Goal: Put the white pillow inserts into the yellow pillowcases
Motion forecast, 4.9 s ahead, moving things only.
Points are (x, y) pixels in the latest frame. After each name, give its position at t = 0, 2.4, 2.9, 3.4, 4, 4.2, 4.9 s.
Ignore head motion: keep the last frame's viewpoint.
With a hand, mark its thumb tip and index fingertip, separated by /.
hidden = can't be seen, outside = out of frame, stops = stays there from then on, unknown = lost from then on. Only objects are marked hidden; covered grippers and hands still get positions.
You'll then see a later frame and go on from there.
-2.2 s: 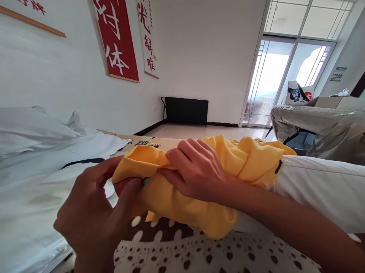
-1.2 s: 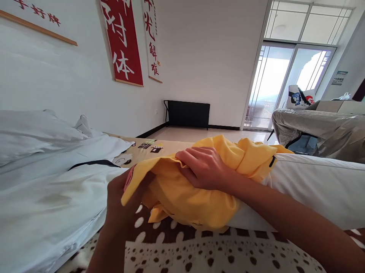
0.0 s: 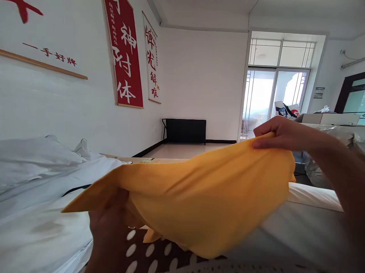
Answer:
yellow pillowcase with rabbit print: (197, 196) (139, 208) (135, 197) (126, 195) (142, 178) (149, 180) (182, 141)
white pillow insert: (285, 226) (250, 207) (239, 215) (246, 211) (256, 214) (262, 213) (298, 212)
left hand: (129, 185)/(120, 182) (72, 216)/(57, 226) unknown
right hand: (247, 151)/(267, 151) (252, 150)/(246, 143) (237, 155)/(234, 152) (217, 181)/(214, 183) (243, 157)/(243, 154) (246, 154)/(241, 152) (270, 125)/(262, 123)

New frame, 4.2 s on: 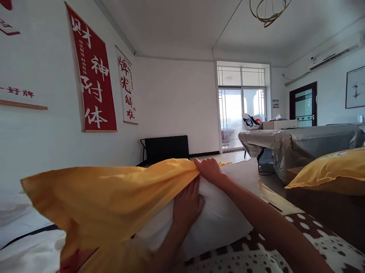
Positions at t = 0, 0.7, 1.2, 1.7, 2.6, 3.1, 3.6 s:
yellow pillowcase with rabbit print: (108, 205) (142, 165) (156, 191) (159, 194) (151, 197) (162, 207) (160, 190)
white pillow insert: (208, 212) (227, 204) (227, 218) (235, 225) (237, 205) (242, 241) (235, 228)
left hand: (197, 194)/(198, 177) (180, 167)/(182, 165) (179, 238)/(188, 223) (188, 242)/(184, 248) (211, 270)/outside outside (194, 245)/(191, 250)
right hand: (200, 167)/(198, 166) (210, 143)/(207, 142) (196, 183)/(198, 186) (205, 212)/(201, 193) (185, 187)/(184, 190) (206, 194)/(205, 194) (204, 175)/(203, 174)

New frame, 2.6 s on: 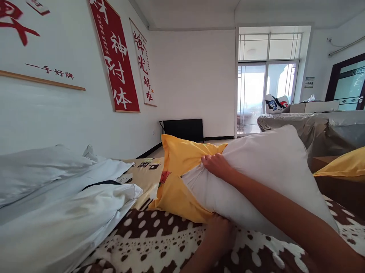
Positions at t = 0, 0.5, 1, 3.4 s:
yellow pillowcase with rabbit print: (178, 167) (187, 176) (186, 162) hidden
white pillow insert: (259, 182) (261, 212) (256, 200) hidden
left hand: (231, 229)/(230, 231) (231, 233)/(227, 234) (217, 208)/(214, 211) unknown
right hand: (208, 162)/(207, 164) (226, 171)/(225, 170) (226, 152)/(224, 151) (220, 155)/(225, 155)

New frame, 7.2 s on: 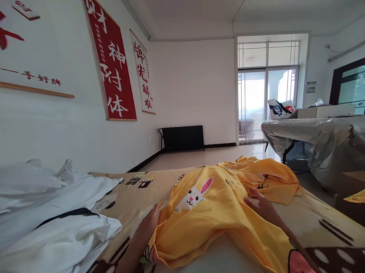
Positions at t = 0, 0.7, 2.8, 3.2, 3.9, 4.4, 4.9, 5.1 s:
yellow pillowcase with rabbit print: (208, 214) (212, 210) (208, 214) (209, 207) (206, 194) (207, 192) (207, 197) (206, 187)
right hand: (244, 199)/(244, 192) (242, 207)/(245, 211) outside (268, 242)/(267, 249) (272, 191)/(271, 190) (288, 189)/(289, 187) (293, 187)/(290, 180) (274, 186)/(271, 174)

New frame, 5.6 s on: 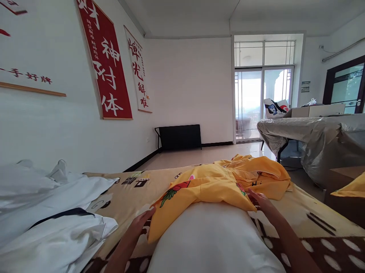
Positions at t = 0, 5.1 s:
yellow pillowcase with rabbit print: (202, 186) (198, 192)
white pillow insert: (211, 237) (202, 227)
left hand: (157, 208)/(158, 217) (197, 272)/outside
right hand: (246, 192)/(247, 201) (237, 258)/(233, 272)

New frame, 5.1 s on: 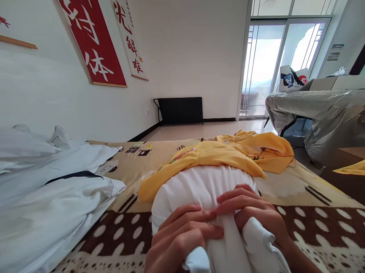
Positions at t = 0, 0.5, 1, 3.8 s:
white pillow insert: (205, 199) (204, 205) (205, 207) (197, 211)
left hand: (200, 247)/(212, 247) (212, 231)/(222, 235) (229, 265)/(210, 224) (206, 242)/outside
right hand: (245, 232)/(237, 240) (226, 218)/(234, 237) (217, 227)/(219, 241) (208, 248)/(228, 258)

